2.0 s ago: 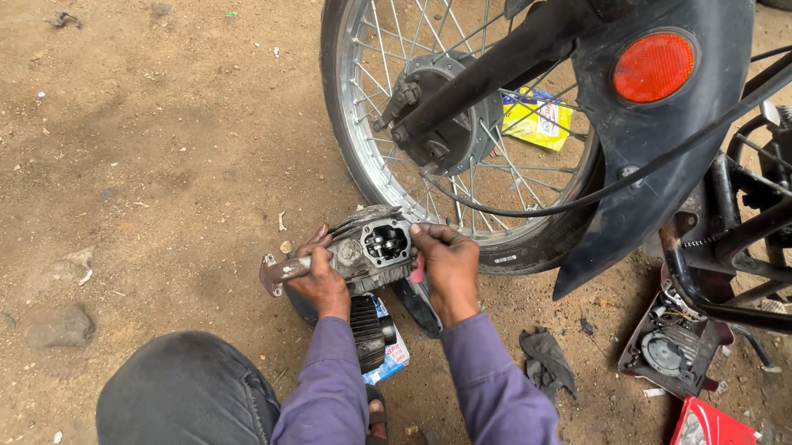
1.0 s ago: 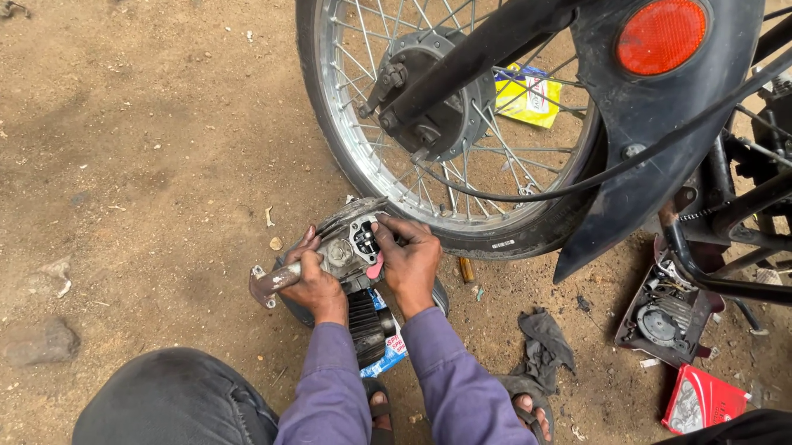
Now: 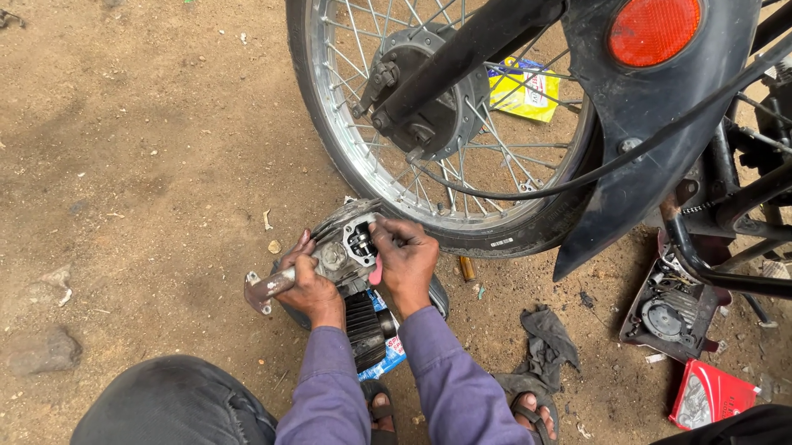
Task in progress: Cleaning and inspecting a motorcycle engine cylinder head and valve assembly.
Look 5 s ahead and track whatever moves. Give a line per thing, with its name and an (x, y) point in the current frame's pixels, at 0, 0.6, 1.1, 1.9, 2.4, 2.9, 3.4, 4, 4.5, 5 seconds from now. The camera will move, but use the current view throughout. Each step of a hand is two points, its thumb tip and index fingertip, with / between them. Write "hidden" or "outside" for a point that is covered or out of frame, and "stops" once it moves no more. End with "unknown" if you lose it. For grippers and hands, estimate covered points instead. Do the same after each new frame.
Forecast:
right hand: (373, 230)/(377, 220) (369, 232)/(374, 221) (371, 230)/(376, 219) (371, 231)/(375, 224) (363, 234)/(368, 225) (360, 234)/(366, 225) (354, 242)/(358, 230) (356, 247)/(359, 231) (356, 249)/(358, 235) (360, 234)/(365, 224)

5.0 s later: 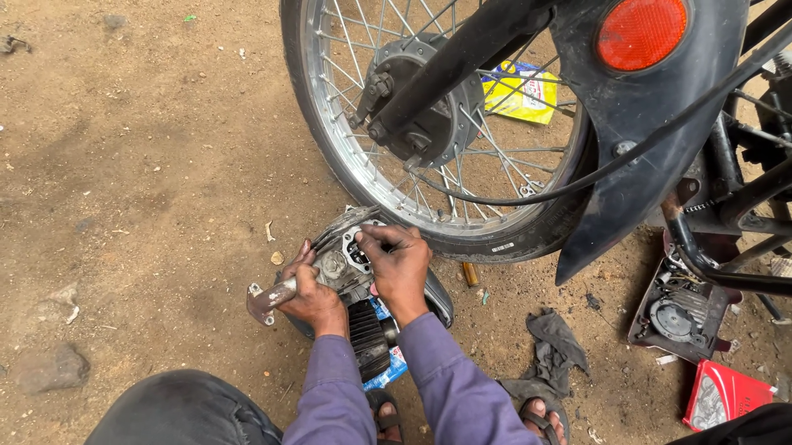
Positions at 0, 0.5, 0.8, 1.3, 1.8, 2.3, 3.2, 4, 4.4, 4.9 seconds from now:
right hand: (357, 243)/(363, 233) (357, 243)/(363, 234) (358, 242)/(363, 237) (361, 241)/(364, 233) (359, 240)/(363, 233) (377, 231)/(383, 225) (348, 255)/(346, 243) (372, 276)/(366, 268) (365, 270)/(361, 262) (357, 273)/(353, 268)

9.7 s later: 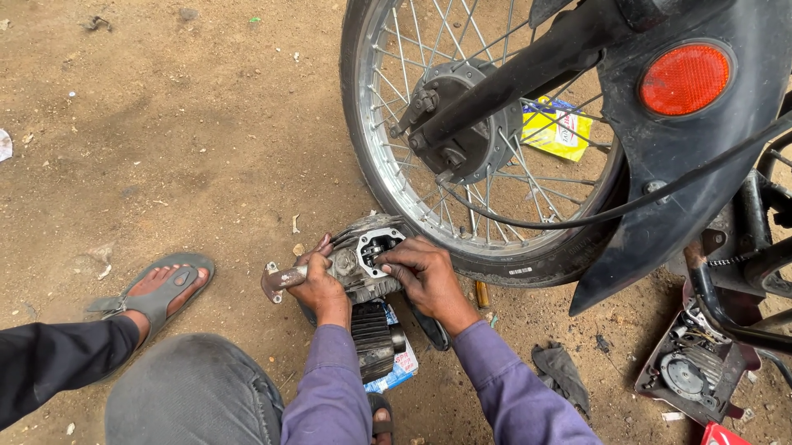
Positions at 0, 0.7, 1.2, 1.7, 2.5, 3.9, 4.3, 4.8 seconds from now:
metal cylinder head with intake pipe: (354, 260) (354, 262) (354, 263) (355, 262) (363, 263) (433, 427) (433, 411) (428, 400)
dark grey rag: (561, 375) (561, 375) (561, 375) (561, 375) (561, 375) (633, 411) (588, 425) outside
left hand: (324, 263)/(324, 251) (324, 263)/(326, 254) (324, 265)/(325, 253) (325, 265)/(326, 253) (327, 262)/(327, 256) (379, 404)/(383, 408) (388, 386)/(389, 395) (371, 370)/(373, 380)
right hand: (384, 270)/(379, 260) (385, 269)/(378, 262) (385, 269)/(380, 261) (385, 272)/(377, 264) (411, 273)/(405, 266) (656, 376)/(655, 372) (604, 394)/(607, 386) outside/(672, 411)

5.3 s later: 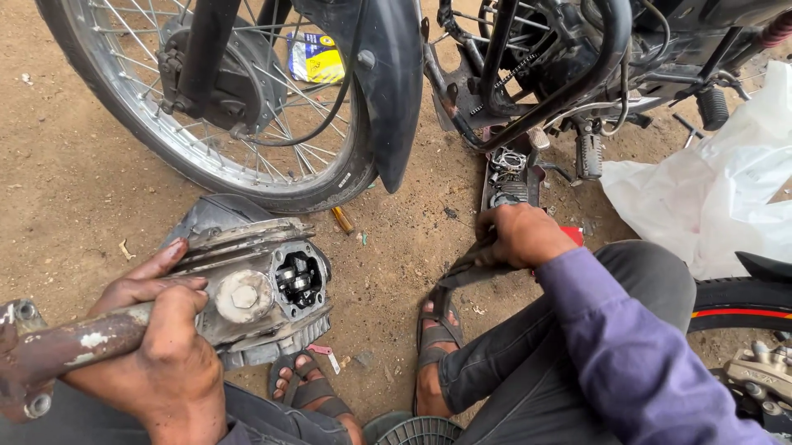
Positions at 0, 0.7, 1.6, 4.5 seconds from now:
metal cylinder head with intake pipe: (247, 293) (238, 299) (272, 279) (239, 378)
dark grey rag: (467, 272) (489, 257) (498, 215) (370, 242)
left hand: (171, 288)/(172, 290) (176, 291)/(183, 304) (214, 275)/(222, 286) (209, 397)/(210, 392)
right hand: (480, 255)/(482, 235) (511, 232)/(506, 223) (520, 173)/(510, 182) (351, 290)/(365, 240)

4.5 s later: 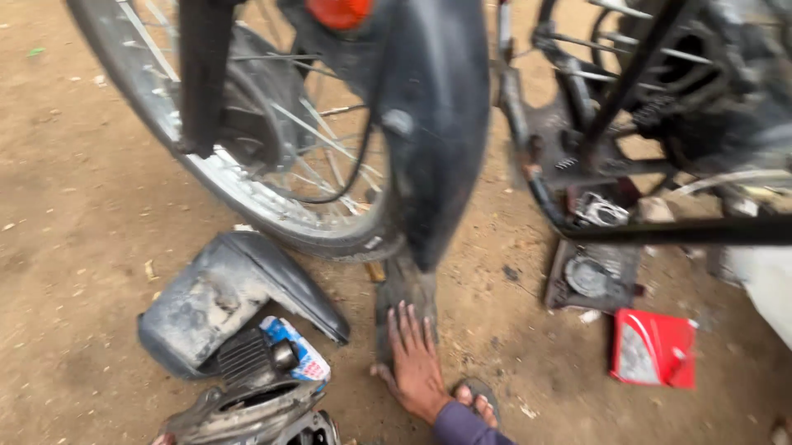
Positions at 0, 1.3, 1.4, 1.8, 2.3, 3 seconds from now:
metal cylinder head with intake pipe: (254, 418) (474, 302) (450, 284) (428, 278) (402, 270) (405, 281)
dark grey rag: (406, 300) (406, 327) stops
left hand: (221, 434)/(224, 426) (395, 373)/(363, 327) (331, 428)/(309, 376) outside/(243, 375) outside/(207, 400) outside/(164, 403)
right hand: (370, 367)/(395, 309) (457, 336)/(512, 275) (430, 314)/(485, 251) (388, 253)/(417, 225) (392, 287)/(448, 230) (529, 305)/(473, 306)

